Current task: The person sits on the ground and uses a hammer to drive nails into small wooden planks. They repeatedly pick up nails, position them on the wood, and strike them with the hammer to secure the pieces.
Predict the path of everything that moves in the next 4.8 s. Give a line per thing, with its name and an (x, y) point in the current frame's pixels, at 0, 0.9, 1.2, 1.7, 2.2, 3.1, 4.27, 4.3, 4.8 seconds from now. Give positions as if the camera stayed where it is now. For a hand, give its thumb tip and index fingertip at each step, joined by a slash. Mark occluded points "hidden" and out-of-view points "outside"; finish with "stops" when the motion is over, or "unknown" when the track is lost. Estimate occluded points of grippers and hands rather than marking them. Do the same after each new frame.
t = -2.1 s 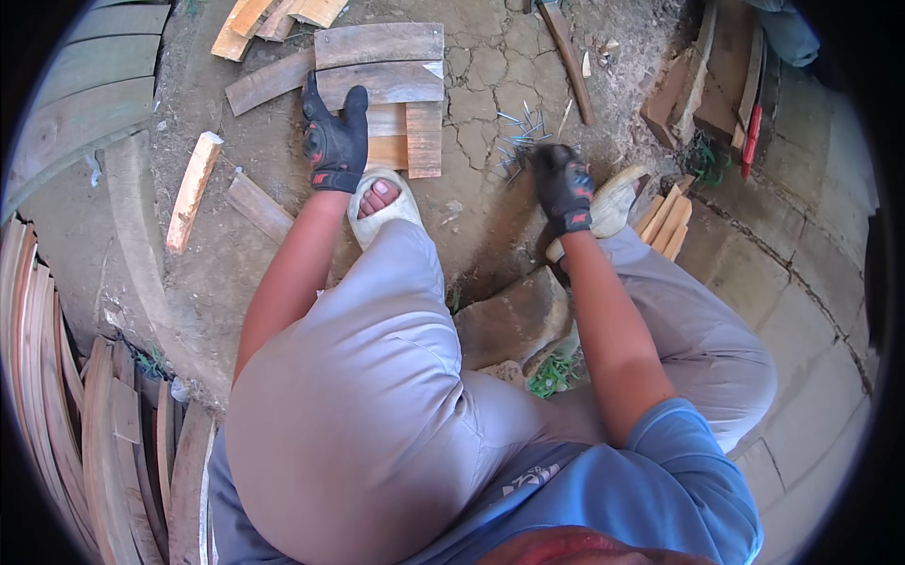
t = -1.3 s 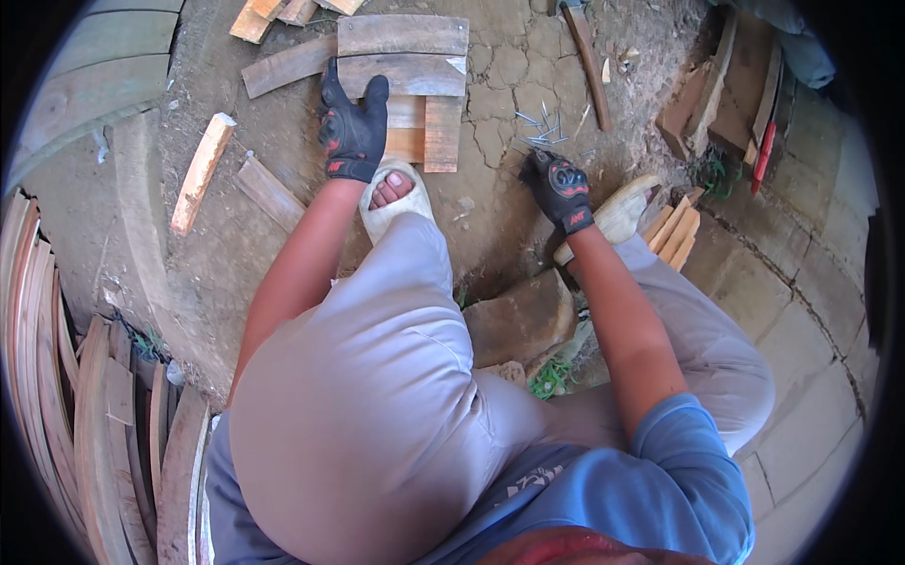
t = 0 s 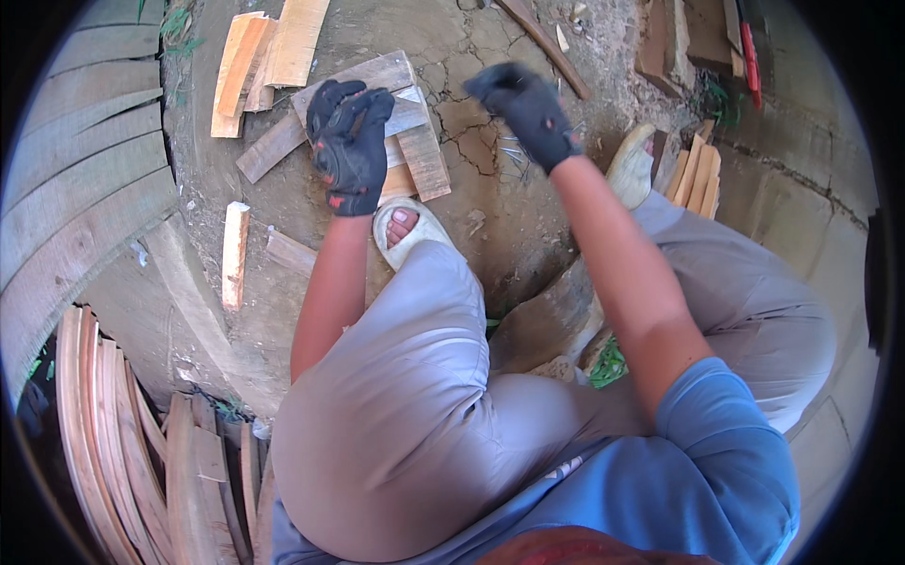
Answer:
claw hammer with wooden handle: (534, 31) (537, 34) (532, 17) (467, 87) (488, 115) (493, 127) (507, 125) (501, 127) (485, 123)
small steel nail: (465, 89) hidden hidden hidden (418, 84) (420, 88) (420, 88) (420, 86) (415, 94)
left hand: (385, 104)/(378, 92) (400, 94)/(398, 92) (406, 95)/(402, 91) (413, 95)/(413, 88) (421, 92)/(417, 85) (420, 98)/(415, 86) (421, 95)/(417, 84) (420, 93)/(416, 83) (356, 72)/(348, 44)
right hand: (469, 90)/(482, 86) (548, 55)/(564, 38) (548, 46)/(558, 33) (497, 120)/(501, 106) (506, 162)/(516, 145) (500, 169)/(511, 154) (499, 171)/(512, 160) stops

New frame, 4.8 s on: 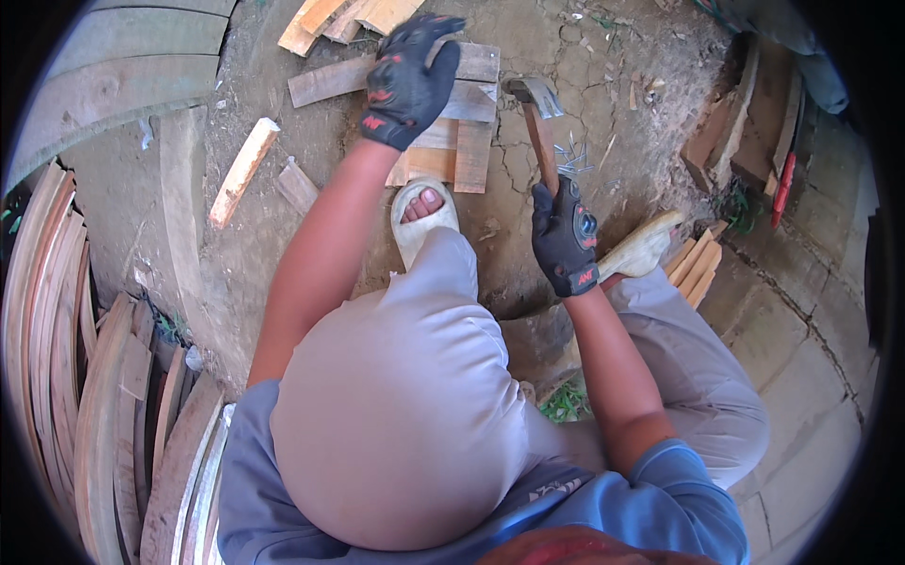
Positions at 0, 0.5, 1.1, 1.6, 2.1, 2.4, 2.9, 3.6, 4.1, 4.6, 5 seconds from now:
claw hammer with wooden handle: (543, 144) (548, 145) (529, 150) (557, 157) (565, 146) (579, 162) (553, 137) (512, 152) (554, 148) (552, 129) (524, 139)
left hand: (451, 47)/(456, 19) (464, 122)/(482, 55) (466, 116)/(480, 53) (466, 117)/(478, 56) (468, 111)/(481, 49) (469, 114)/(482, 51) (466, 112)/(478, 47) (472, 115)/(483, 50) stops
right hand: (538, 191)/(548, 188) (540, 192)/(552, 187) (537, 179)/(552, 179) (538, 186)/(550, 183) (543, 180)/(555, 178) (542, 192)/(556, 184) (550, 175)/(560, 174) (527, 183)/(541, 188) (531, 178)/(545, 180) (542, 175)/(557, 183) (533, 173)/(550, 179)

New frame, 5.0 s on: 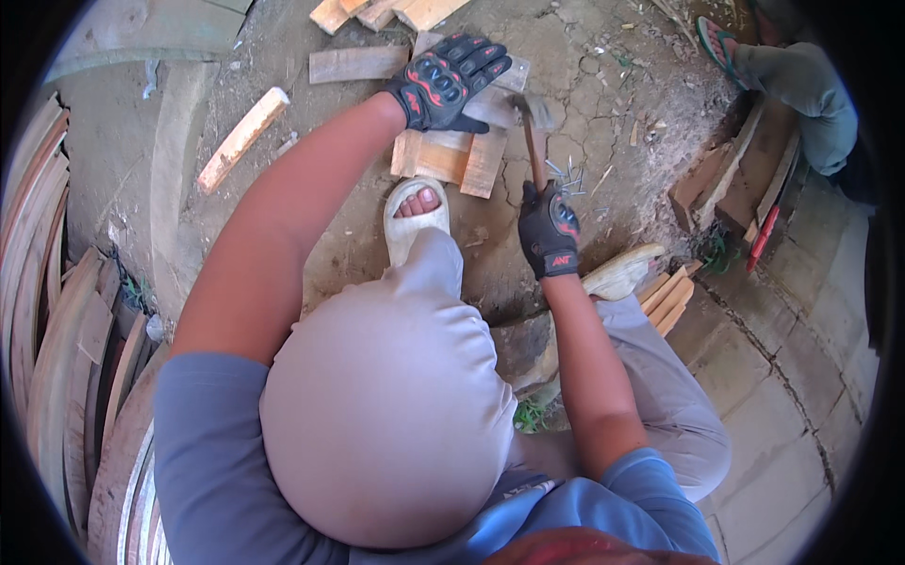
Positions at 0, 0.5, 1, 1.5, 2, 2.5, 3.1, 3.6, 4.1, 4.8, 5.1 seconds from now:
claw hammer with wooden handle: (537, 153) (619, 171) (607, 175) stops
short weathered wooden plank: hidden hidden hidden hidden hidden (303, 181) (453, 172) (470, 137) stops
left hand: (482, 118)/(508, 59) (482, 119)/(507, 58) (483, 120)/(508, 59) (484, 120)/(509, 59) (486, 123)/(507, 59) (326, 185)/(282, 187) (391, 192)/(397, 149) (426, 157)/(386, 112) (421, 150)/(390, 109) (414, 152)/(381, 107) (395, 146)/(365, 108)
right hand: (529, 188)/(543, 196) (614, 198)/(626, 195) (565, 181)/(569, 175) (564, 178)/(570, 177) (572, 174)/(573, 178) (560, 194)/(566, 194) (515, 173)/(523, 169) (482, 156)/(496, 151) (473, 157)/(488, 141) (470, 162)/(495, 139) (573, 187)/(579, 180)

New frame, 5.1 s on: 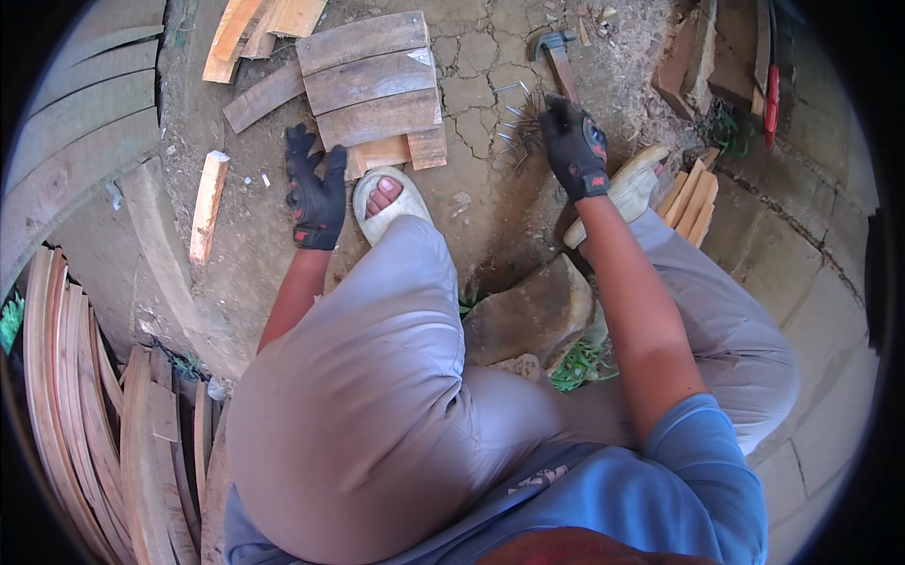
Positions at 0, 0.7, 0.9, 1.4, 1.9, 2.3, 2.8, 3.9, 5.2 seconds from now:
small steel nail: hidden hidden hidden (451, 108) (443, 101) (442, 103) (442, 104) (432, 99) (437, 97)
left hand: (338, 150)/(296, 128) (373, 137)/(327, 97) (409, 141)/(358, 86) (414, 117)/(404, 70) (404, 104)/(412, 58) (430, 109)/(415, 61) (432, 111)/(416, 62) (417, 110)/(414, 74) (438, 103)/(436, 95)
right hand: (543, 115)/(549, 105) (521, 117)/(529, 116) (525, 116)/(531, 112) (459, 105)/(462, 108) (448, 101)/(450, 105) (449, 101)/(454, 106) (446, 99)/(453, 107) (417, 95)/(453, 85) (567, 111)/(584, 99)

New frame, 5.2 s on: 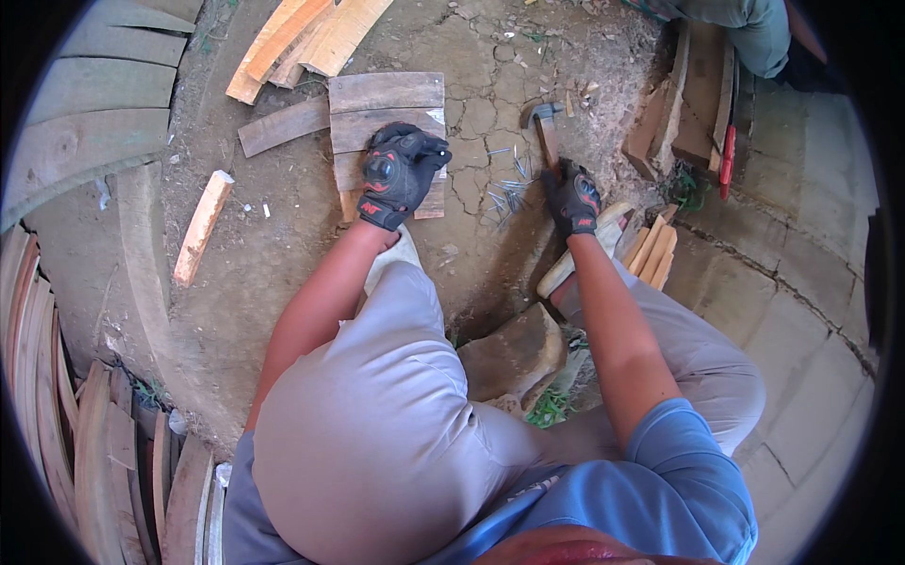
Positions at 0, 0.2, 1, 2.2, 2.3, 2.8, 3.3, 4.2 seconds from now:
claw hammer with wooden handle: (550, 153) (551, 152) (502, 177) (515, 181) (510, 178) (503, 196) (492, 187) (510, 184)
right hand: (546, 173)/(561, 163) (541, 157)/(554, 152) (498, 201)/(505, 175) (505, 208)/(513, 192) (505, 206)/(512, 188) (497, 217)/(498, 195) (489, 210)/(497, 191) (501, 205)/(512, 187)

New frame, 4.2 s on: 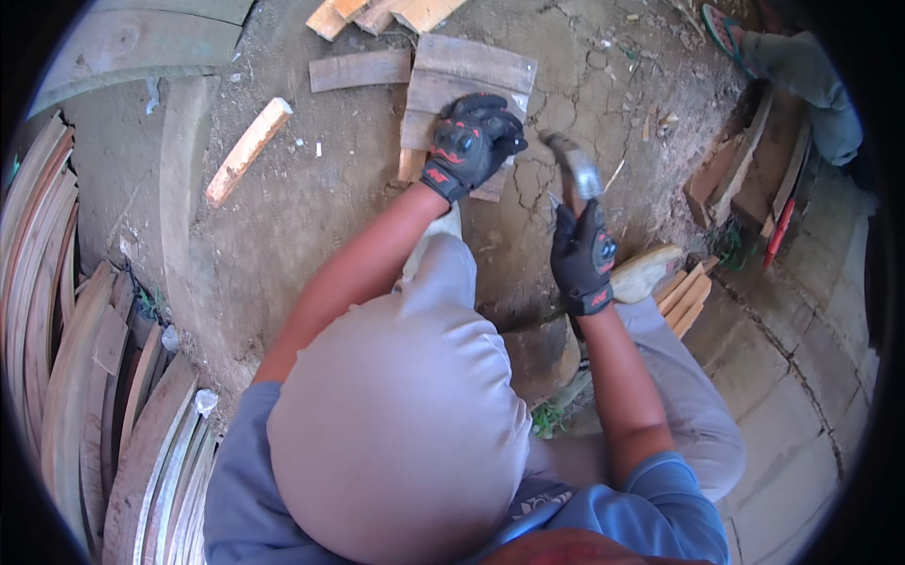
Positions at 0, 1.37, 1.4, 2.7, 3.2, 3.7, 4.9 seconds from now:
claw hammer with wooden handle: (577, 189) (544, 178) (544, 178) (582, 179) (596, 164) (561, 153) (553, 148)
left hand: (515, 144)/(515, 133) (494, 147)/(498, 85) (495, 148)/(498, 86) (484, 144)/(494, 121) (482, 144)/(489, 121) (485, 144)/(493, 119) (485, 143)/(483, 122)
right hand: (559, 208)/(573, 192) (534, 195)/(547, 184) (533, 195)/(546, 184) (555, 185)/(576, 171) (572, 181)/(582, 179) (552, 177)/(563, 174) (548, 172)/(556, 167)

